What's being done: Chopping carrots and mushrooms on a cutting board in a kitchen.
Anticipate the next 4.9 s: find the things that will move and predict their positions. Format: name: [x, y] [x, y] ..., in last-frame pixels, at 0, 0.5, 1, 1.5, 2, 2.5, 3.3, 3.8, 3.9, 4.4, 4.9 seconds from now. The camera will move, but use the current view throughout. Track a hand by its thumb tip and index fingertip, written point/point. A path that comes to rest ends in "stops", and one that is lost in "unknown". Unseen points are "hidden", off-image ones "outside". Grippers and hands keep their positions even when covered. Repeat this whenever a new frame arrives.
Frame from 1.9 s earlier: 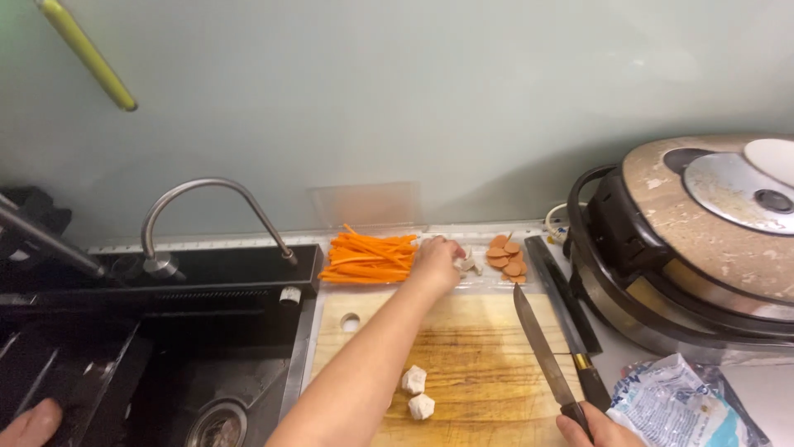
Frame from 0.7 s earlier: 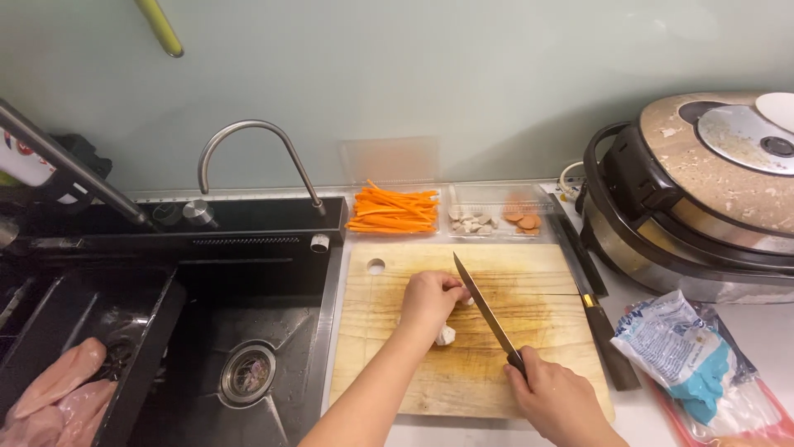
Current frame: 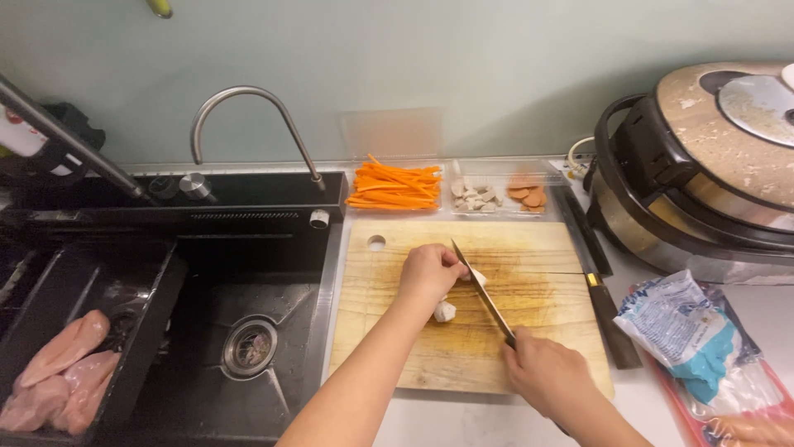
black-handled kitchen knife: [494, 312] [508, 313] [491, 314] [481, 309] [539, 299] [538, 317] [529, 322] [528, 322] [534, 329] [550, 300] [580, 289]
white mushroom: [469, 276] [459, 271] [456, 277] [452, 274] [469, 270] [497, 286] [501, 282] [501, 280] [504, 282] [495, 273] [517, 273]
left hand: [465, 271]/[455, 268] [457, 267]/[447, 262] [456, 272]/[450, 271] [457, 276]/[447, 273] [474, 264]/[470, 253] [499, 281]/[479, 284] [506, 287]/[488, 286] [502, 296]/[486, 294] [502, 293]/[485, 290] [485, 284]/[488, 266] [516, 284]/[515, 273]
right hand: [511, 347]/[528, 355] [512, 340]/[525, 360] [495, 342]/[509, 355] [488, 332]/[502, 352] [539, 328]/[552, 354] [543, 350]/[555, 372] [538, 348]/[554, 370] [537, 346]/[552, 366] [541, 353]/[556, 372] [557, 330]/[571, 351] [576, 314]/[594, 343]

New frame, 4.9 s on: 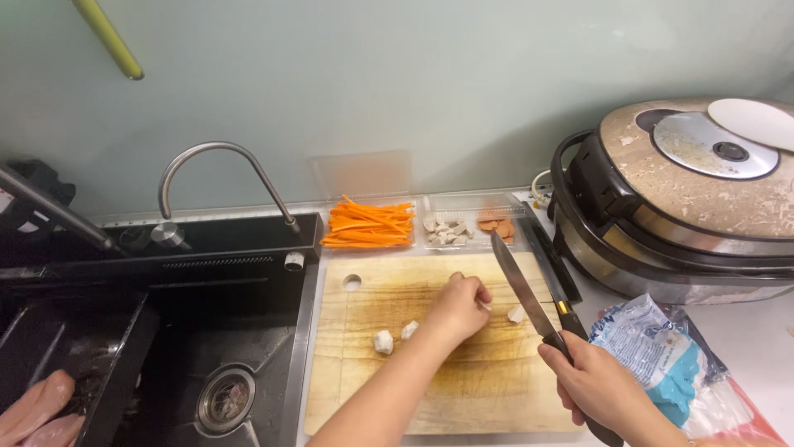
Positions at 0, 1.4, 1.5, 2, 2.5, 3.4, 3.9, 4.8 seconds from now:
black-handled kitchen knife: [540, 320] [527, 298] [534, 299] [531, 299] [504, 320] [466, 339] [478, 341] [462, 346]
white mushroom: [484, 305] [462, 268] [455, 242] hidden hidden hidden hidden hidden
white mushroom: [411, 330] [411, 330] [411, 330] [411, 330] [436, 305] [438, 306] [425, 301] [429, 309]
left hand: [484, 317]/[483, 306] [474, 257]/[468, 248] [471, 249]/[466, 238] [450, 251]/[457, 237] [444, 306]/[430, 300] [440, 301]/[431, 306] [423, 303]/[418, 298] [428, 303]/[420, 306]
right hand: [537, 346]/[557, 373] [525, 332]/[526, 348] [534, 330]/[533, 349] [534, 335]/[534, 348] [503, 353]/[509, 371] [469, 360]/[486, 373] [483, 370]/[496, 389] [467, 369]/[482, 390]

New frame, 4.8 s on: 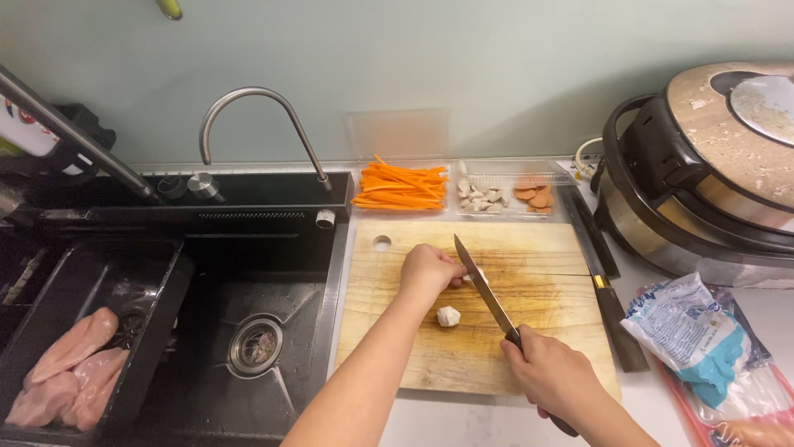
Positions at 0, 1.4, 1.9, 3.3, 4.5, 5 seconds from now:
black-handled kitchen knife: [500, 315] [529, 314] [512, 303] [537, 284] [560, 288] [528, 299]
white mushroom: [465, 277] [497, 276] [494, 261] [511, 260] hidden hidden
white mushroom: [448, 317] hidden hidden hidden [449, 314] [480, 269]
left hand: [464, 271]/[455, 273] [495, 267]/[485, 275] [489, 271]/[485, 275] [499, 243]/[516, 227] [454, 313]/[459, 279] [484, 271]/[471, 265]
right hand: [504, 339]/[518, 360] [529, 339]/[539, 362] [514, 324]/[528, 343] [549, 316]/[546, 336] [560, 321]/[557, 340] [524, 330]/[526, 347]

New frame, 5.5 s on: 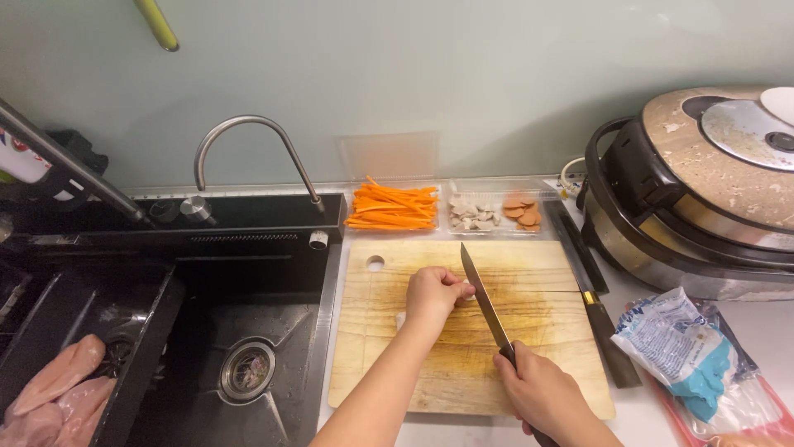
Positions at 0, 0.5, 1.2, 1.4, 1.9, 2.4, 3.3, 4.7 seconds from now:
black-handled kitchen knife: [495, 327] [484, 323] [483, 331] [482, 330] [493, 348] [506, 333] [521, 323] [531, 334]
white mushroom: [468, 291] [464, 289] [451, 296] [455, 292] [461, 296] [477, 291] [475, 284] [476, 277]
left hand: [469, 287]/[461, 293] [464, 287]/[461, 292] [448, 290]/[445, 292] [451, 288]/[445, 290] [448, 282]/[442, 285] [461, 288]/[493, 266] [463, 277]/[462, 279] [470, 272]/[463, 273]
right hand: [497, 356]/[507, 375] [487, 345]/[499, 364] [487, 359]/[495, 376] [486, 353]/[497, 375] [498, 371]/[511, 395] [513, 354]/[525, 360] [524, 351]/[537, 371] [540, 361]/[550, 383]

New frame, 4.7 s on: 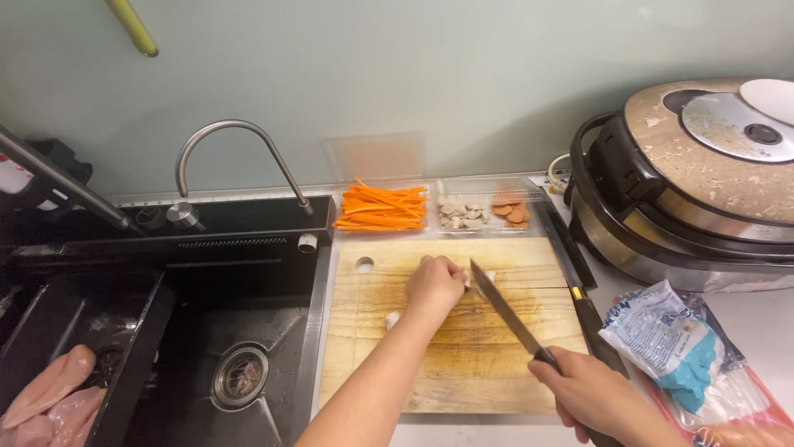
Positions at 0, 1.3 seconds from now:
black-handled kitchen knife: [524, 335] [542, 316]
white mushroom: [469, 279] [466, 216]
left hand: [463, 275]/[456, 276] [469, 223]/[473, 220]
right hand: [533, 362]/[544, 384] [551, 353]/[553, 357]

